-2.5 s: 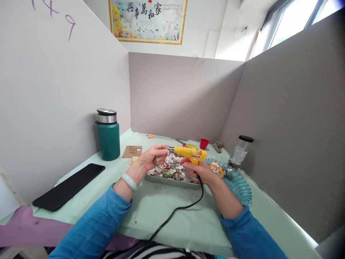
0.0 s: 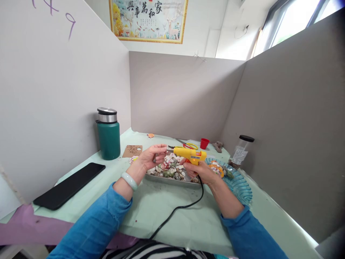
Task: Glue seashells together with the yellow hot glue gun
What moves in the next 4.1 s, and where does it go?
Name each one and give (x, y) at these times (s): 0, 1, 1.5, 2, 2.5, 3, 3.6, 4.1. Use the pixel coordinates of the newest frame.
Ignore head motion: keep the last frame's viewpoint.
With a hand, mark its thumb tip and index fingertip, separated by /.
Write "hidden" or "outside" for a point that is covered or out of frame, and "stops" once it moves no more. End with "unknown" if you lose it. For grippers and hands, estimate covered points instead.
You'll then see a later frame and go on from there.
yellow hot glue gun: (190, 154) (190, 154) (184, 162) (181, 170) stops
small white seashell: (167, 147) (167, 147) (164, 143) (165, 143) (166, 143) (167, 144) (176, 150) (178, 152)
grey-green seashell: hidden hidden (157, 155) (167, 156) (166, 158) (179, 153) stops
left hand: (167, 150)/(165, 150) (168, 151)/(166, 151) (166, 144)/(163, 146) (169, 144)/(168, 146) (169, 146)/(169, 147) (170, 144)/(168, 145) (175, 152)/(176, 151) (176, 155)/(178, 155)
right hand: (184, 164)/(181, 164) (184, 162)/(182, 162) (182, 166)/(185, 162) (169, 161)/(168, 154) (168, 162)/(164, 156) (178, 157)/(178, 150) (182, 155)/(178, 151) (180, 156)/(176, 155)

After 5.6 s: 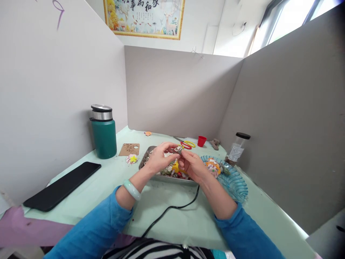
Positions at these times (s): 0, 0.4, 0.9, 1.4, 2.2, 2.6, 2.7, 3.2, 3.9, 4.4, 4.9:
left hand: (178, 155)/(178, 147) (178, 154)/(177, 148) (177, 153)/(177, 149) (177, 153)/(177, 150) (176, 151)/(173, 146) (175, 151)/(176, 149) (174, 151)/(176, 149) (172, 151)/(173, 152) (172, 151)/(168, 149) (174, 152)/(168, 149) (172, 150)/(173, 149)
right hand: (182, 150)/(179, 157) (181, 150)/(178, 160) (181, 152)/(179, 161) (180, 152)/(179, 161) (181, 151)/(181, 156) (178, 153)/(177, 152) (179, 153)/(177, 152) (178, 155)/(176, 154) (179, 155)/(177, 152) (175, 158)/(175, 152) (180, 152)/(176, 152)

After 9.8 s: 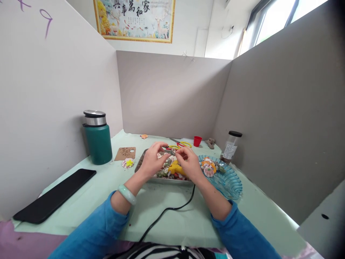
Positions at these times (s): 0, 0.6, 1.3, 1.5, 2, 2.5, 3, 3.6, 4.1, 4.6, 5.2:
grey-green seashell: (174, 153) (173, 154) (174, 152) (171, 153) (170, 152) (172, 151) (171, 153) (171, 154) (172, 155) (181, 151) (222, 160)
left hand: (170, 155)/(169, 148) (172, 156)/(171, 152) (174, 157)/(172, 151) (174, 155)/(173, 151) (170, 150)/(169, 153) (171, 153)/(169, 150) (172, 156)/(169, 146) (172, 157)/(170, 152) (171, 151)/(170, 157) (170, 151)/(171, 155) (172, 155)/(170, 158)
right hand: (177, 154)/(176, 156) (176, 155)/(174, 156) (177, 153)/(178, 153) (175, 154)/(176, 155) (173, 156)/(175, 150) (175, 155)/(173, 149) (175, 156)/(173, 155) (176, 156)/(173, 152) (174, 157)/(171, 151) (184, 153)/(182, 149) (225, 162)/(225, 161)

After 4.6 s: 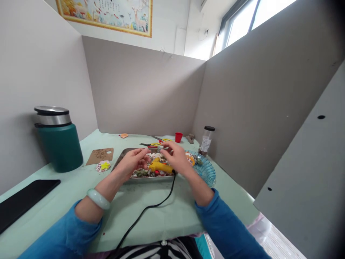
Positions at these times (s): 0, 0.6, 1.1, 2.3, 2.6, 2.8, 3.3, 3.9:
yellow hot glue gun: (160, 166) (160, 166) (160, 166) (160, 149) (160, 162) (157, 165) (154, 167) (154, 167)
grey-green seashell: (161, 148) (200, 153) (201, 153) hidden hidden hidden hidden hidden
left hand: (149, 149)/(151, 153) (152, 152)/(150, 156) (150, 151)/(148, 154) (132, 148)/(134, 145) (141, 149)/(141, 145) (146, 152)/(145, 150) (152, 156)/(149, 157) (153, 158)/(150, 159)
right hand: (164, 150)/(162, 146) (202, 155)/(202, 154) (206, 153)/(204, 154) (165, 153)/(163, 149) (165, 165)/(163, 162) (160, 162)/(162, 162) (155, 157)/(151, 160) (155, 158)/(155, 162)

